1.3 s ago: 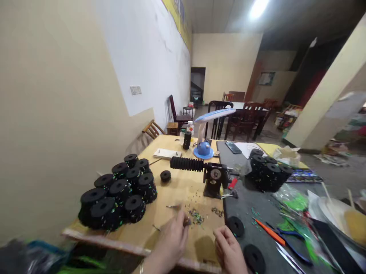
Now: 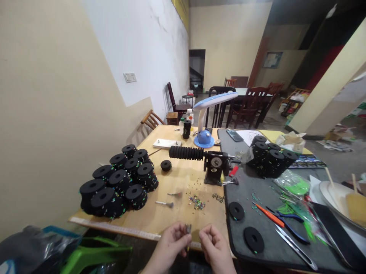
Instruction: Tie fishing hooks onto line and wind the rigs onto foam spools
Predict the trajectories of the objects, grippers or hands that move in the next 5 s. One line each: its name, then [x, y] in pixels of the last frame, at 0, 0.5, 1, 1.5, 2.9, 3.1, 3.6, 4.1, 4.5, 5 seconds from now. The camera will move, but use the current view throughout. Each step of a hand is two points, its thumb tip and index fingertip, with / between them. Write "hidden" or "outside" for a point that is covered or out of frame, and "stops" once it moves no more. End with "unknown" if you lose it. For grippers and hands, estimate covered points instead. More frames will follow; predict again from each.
small grey bundle of wire threaders with line stoppers: [188, 231] [194, 236] [195, 237] [188, 244] [185, 260] [185, 261] [187, 260] [187, 263] stops
left hand: [193, 235]/[187, 238] [200, 241]/[191, 244] [202, 240]/[193, 244] [199, 244]/[195, 250] [199, 260]/[191, 267] [200, 260]/[192, 267] [200, 263]/[193, 267] [197, 266]/[195, 272] [193, 262]/[195, 270] [193, 264]/[195, 271]
right hand: [202, 230]/[203, 239] [200, 231]/[201, 240] [201, 230]/[201, 239] [202, 242]/[202, 250] [202, 263]/[198, 267] [201, 263]/[197, 264] [200, 266]/[196, 258] [199, 266]/[194, 263] [198, 263]/[197, 271] [196, 258]/[200, 264]

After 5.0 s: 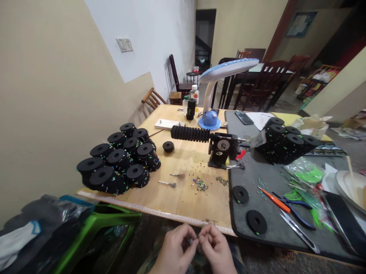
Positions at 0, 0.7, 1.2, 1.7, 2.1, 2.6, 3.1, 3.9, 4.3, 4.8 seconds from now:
small grey bundle of wire threaders with line stoppers: [190, 241] [194, 238] [198, 237] [198, 239] [196, 237] [192, 232] [194, 235] [192, 232] [191, 230] [192, 239]
left hand: [195, 240]/[196, 246] [201, 240]/[200, 243] [202, 243]/[201, 247] [202, 244]/[200, 248] [206, 244]/[200, 244] [206, 237]/[198, 239] [207, 240]/[204, 237] [201, 234]/[201, 241] [204, 236]/[198, 231] [204, 239]/[195, 240]
right hand: [198, 235]/[201, 240] [200, 232]/[203, 237] [204, 231]/[206, 236] [209, 224]/[209, 233] [210, 225]/[208, 232] [209, 231]/[204, 218] [214, 226]/[201, 218] [203, 237]/[204, 245] [206, 233]/[207, 242] [206, 231]/[206, 239]

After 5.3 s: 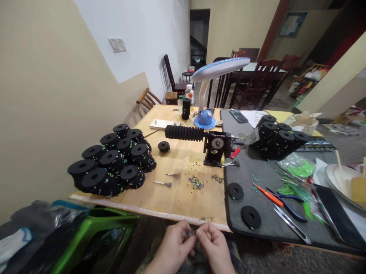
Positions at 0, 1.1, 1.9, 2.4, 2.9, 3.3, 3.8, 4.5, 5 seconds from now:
right hand: [198, 229]/[199, 237] [200, 226]/[201, 234] [204, 230]/[204, 239] [202, 234]/[202, 243] [201, 233]/[201, 243] stops

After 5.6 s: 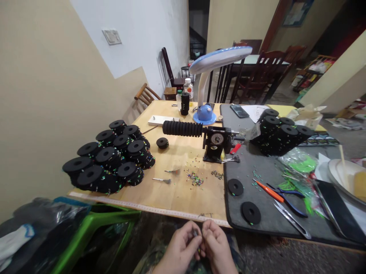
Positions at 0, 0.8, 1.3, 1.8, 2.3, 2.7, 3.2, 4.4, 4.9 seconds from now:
small grey bundle of wire threaders with line stoppers: [194, 234] [197, 242] [195, 244] [194, 240] [175, 233] [159, 227] [135, 218] [159, 198] [168, 215]
left hand: [205, 235]/[202, 239] [203, 241]/[202, 249] [206, 253]/[201, 245] [204, 242]/[201, 245] [192, 231]/[194, 238] [185, 228]/[186, 235] [167, 208]/[167, 214] [177, 194]/[178, 192] [197, 204]/[196, 203]
right hand: [204, 226]/[204, 233] [208, 224]/[208, 232] [210, 226]/[209, 233] [207, 228]/[205, 234] [197, 233]/[198, 240] [188, 230]/[189, 240] [200, 208]/[203, 216] [197, 200]/[201, 206] [203, 202]/[203, 207]

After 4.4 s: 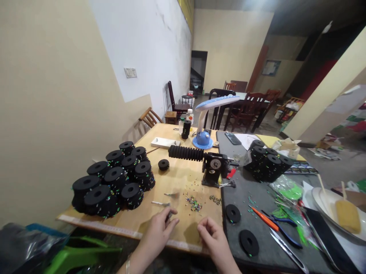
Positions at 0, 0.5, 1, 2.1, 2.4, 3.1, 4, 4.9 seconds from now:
silver thread snips: [289, 251] [289, 251] [289, 251] [240, 251] [219, 250] [214, 254] [273, 242] [273, 242]
left hand: [177, 219]/[177, 217] [198, 229]/[196, 229] [204, 225]/[199, 229] [207, 243]/[204, 249] [207, 248]/[203, 255] [209, 255]/[207, 261] [187, 232]/[184, 237] [157, 232]/[162, 240]
right hand: [197, 224]/[201, 233] [203, 227]/[202, 234] [206, 235]/[202, 234] [241, 257]/[239, 255] [219, 253]/[217, 256] [215, 257]/[219, 273] [237, 242]/[235, 231] [185, 244]/[184, 252]

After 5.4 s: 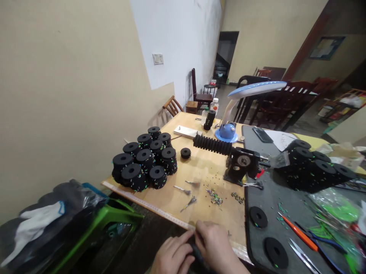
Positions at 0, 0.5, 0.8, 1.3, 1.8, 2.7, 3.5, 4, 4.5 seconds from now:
left hand: [190, 255]/[191, 254] [191, 256]/[192, 249] [190, 255]/[192, 243] [187, 252]/[193, 234] [189, 252]/[194, 233] [214, 248]/[220, 238] [238, 236]/[226, 242] [241, 239]/[228, 243] [245, 240]/[232, 244]
right hand: [201, 233]/[198, 236] [200, 233]/[197, 236] [201, 235]/[197, 236] [212, 235]/[210, 243] [221, 243]/[217, 247] [222, 246]/[221, 254] [247, 255]/[238, 252] [248, 254]/[247, 260] [250, 254]/[244, 252]

